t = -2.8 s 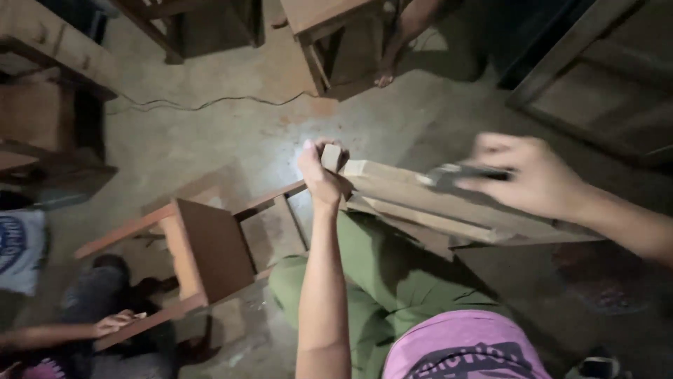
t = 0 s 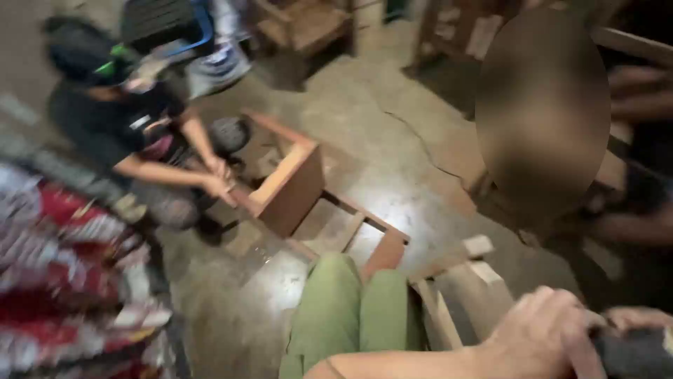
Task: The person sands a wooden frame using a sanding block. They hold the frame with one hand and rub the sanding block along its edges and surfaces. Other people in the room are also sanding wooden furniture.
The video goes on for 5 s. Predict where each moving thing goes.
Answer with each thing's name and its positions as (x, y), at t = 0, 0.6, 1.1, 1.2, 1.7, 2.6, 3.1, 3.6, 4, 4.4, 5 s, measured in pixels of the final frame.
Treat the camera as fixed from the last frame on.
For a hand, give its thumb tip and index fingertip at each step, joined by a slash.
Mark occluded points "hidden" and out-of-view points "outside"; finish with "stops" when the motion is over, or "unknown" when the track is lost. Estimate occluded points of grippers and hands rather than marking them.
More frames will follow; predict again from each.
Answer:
dark gray sanding block: (629, 351) (604, 377) (525, 331) (467, 275) (487, 258) (489, 255) (475, 247) (487, 247) (482, 243) (467, 256) (480, 243)
left hand: (589, 345)/(601, 318) outside/(548, 340) (510, 357)/(501, 306) (464, 291)/(469, 283) (461, 266)/(486, 256) (451, 280)/(488, 260) (452, 261)/(474, 248) (475, 254)/(486, 247) (465, 250)/(480, 243) (458, 260)/(473, 250) (464, 252)/(476, 240)
right hand: (568, 322)/(622, 327) (565, 351)/(605, 372) (505, 337)/(521, 316) (481, 340)/(524, 280) (474, 320)/(487, 302) (483, 330)/(493, 304) (482, 331)/(493, 308) (480, 331)/(490, 311) (477, 326)/(489, 306) (477, 326)/(486, 300) (467, 319)/(490, 318)

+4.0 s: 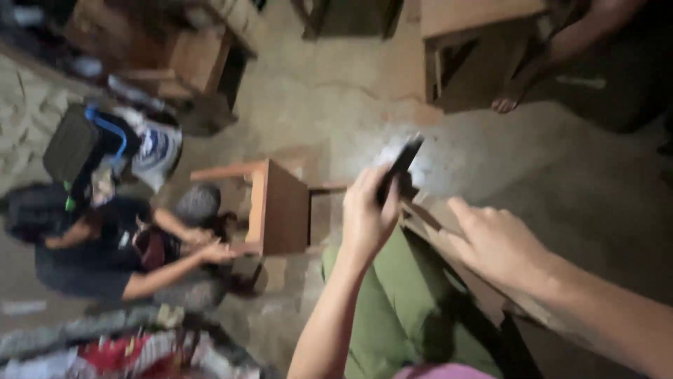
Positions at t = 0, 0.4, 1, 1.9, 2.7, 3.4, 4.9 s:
dark gray sanding block: (399, 168) (389, 190) (396, 170) (390, 173) (397, 188) (401, 200) (410, 202)
left hand: (390, 184)/(396, 169) (385, 198)/(390, 181) (389, 186)/(392, 169) (386, 190)/(383, 172) (395, 197)/(393, 176) (397, 214)/(402, 184) (411, 209)/(418, 201)
right hand: (448, 235)/(453, 210) (448, 235)/(447, 206) (438, 234)/(458, 219) (457, 242)/(466, 219) (463, 244)/(466, 224) (464, 244)/(466, 219) (460, 247)/(464, 215)

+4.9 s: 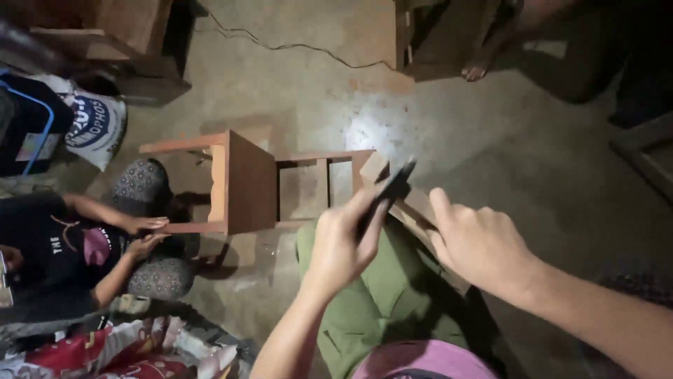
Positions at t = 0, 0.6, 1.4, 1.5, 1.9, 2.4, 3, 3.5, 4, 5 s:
dark gray sanding block: (387, 193) (269, 205) (383, 189) (391, 183) (391, 159) (382, 195) (393, 192) (396, 162) (420, 177) (389, 179)
left hand: (388, 201)/(396, 192) (274, 228)/(266, 206) (355, 222)/(372, 189) (368, 214)/(381, 175) (370, 210)/(383, 168) (357, 226)/(375, 186) (364, 231)/(388, 190) (375, 203)/(391, 156) (410, 215)/(415, 178) (393, 209)/(388, 173)
right hand: (436, 233)/(441, 200) (428, 227)/(453, 212) (429, 227)/(446, 208) (431, 223)/(446, 207) (428, 225)/(443, 206) (429, 221)/(438, 201) (430, 225)/(437, 195) (422, 218)/(440, 205) (438, 218)/(445, 210) (425, 219)/(437, 196)

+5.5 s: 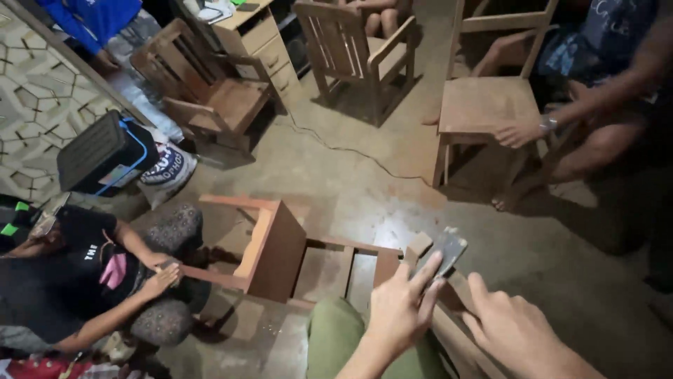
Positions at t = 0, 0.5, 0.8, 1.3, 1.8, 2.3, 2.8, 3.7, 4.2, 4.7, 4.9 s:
dark gray sanding block: (440, 258) (440, 249) (443, 247) (428, 269) (442, 259) (400, 289) (385, 267) outside outside outside outside
left hand: (439, 284)/(438, 255) (436, 275)/(438, 250) (441, 273)/(442, 247) (428, 293)/(432, 266) (442, 288)/(443, 261) (384, 303)/(399, 292) (369, 293)/(375, 263) (512, 322)/(529, 289) (494, 282)/(468, 301) (487, 281)/(466, 301) (483, 276)/(462, 298)
right hand: (464, 312)/(477, 298) (467, 310)/(481, 291) (467, 313)/(480, 292) (469, 316)/(476, 297) (474, 316)/(494, 302) (471, 321)/(487, 303) (467, 319)/(475, 292) outside outside outside outside

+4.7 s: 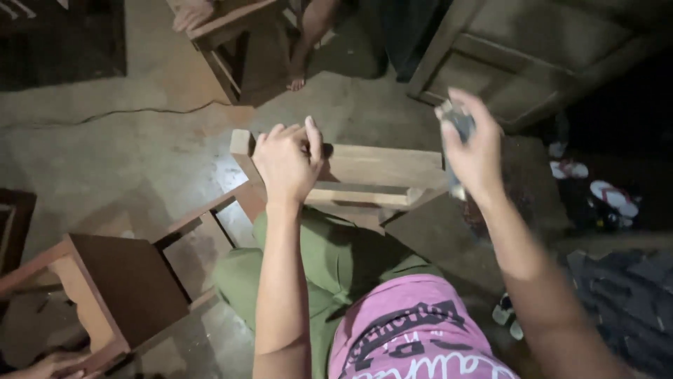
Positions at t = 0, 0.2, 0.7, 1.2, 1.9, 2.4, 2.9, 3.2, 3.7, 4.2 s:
dark gray sanding block: (455, 145) (458, 162) (451, 135) (463, 164) (487, 155) (500, 173) (469, 150) (469, 147) (474, 156) (541, 144)
left hand: (312, 122)/(311, 154) (306, 121)/(306, 153) (298, 122)/(300, 154) (295, 122)/(299, 155) (296, 122)/(299, 157) (295, 122)/(299, 157) stops
right hand: (446, 127)/(449, 92) (449, 137)/(455, 98) (441, 121)/(445, 85) (455, 139)/(452, 108) (477, 135)/(499, 121) (495, 191)/(483, 162) (475, 177)/(461, 148) (476, 169)/(461, 145) (484, 176)/(468, 152) (537, 163)/(542, 154)

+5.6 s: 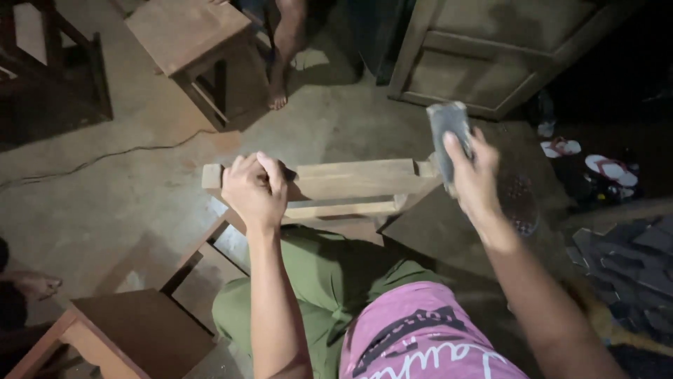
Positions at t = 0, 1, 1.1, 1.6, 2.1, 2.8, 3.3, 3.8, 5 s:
dark gray sanding block: (452, 144) (453, 160) (445, 140) (453, 165) (444, 139) (445, 140) (445, 135) (452, 154) (489, 123)
right hand: (448, 136)/(448, 138) (448, 146)/(449, 145) (443, 136)/(444, 137) (451, 151)/(442, 155) (447, 135)/(439, 146) (443, 137)/(442, 140) (439, 131)/(442, 142) (441, 143)/(444, 151) (490, 110)/(489, 117)

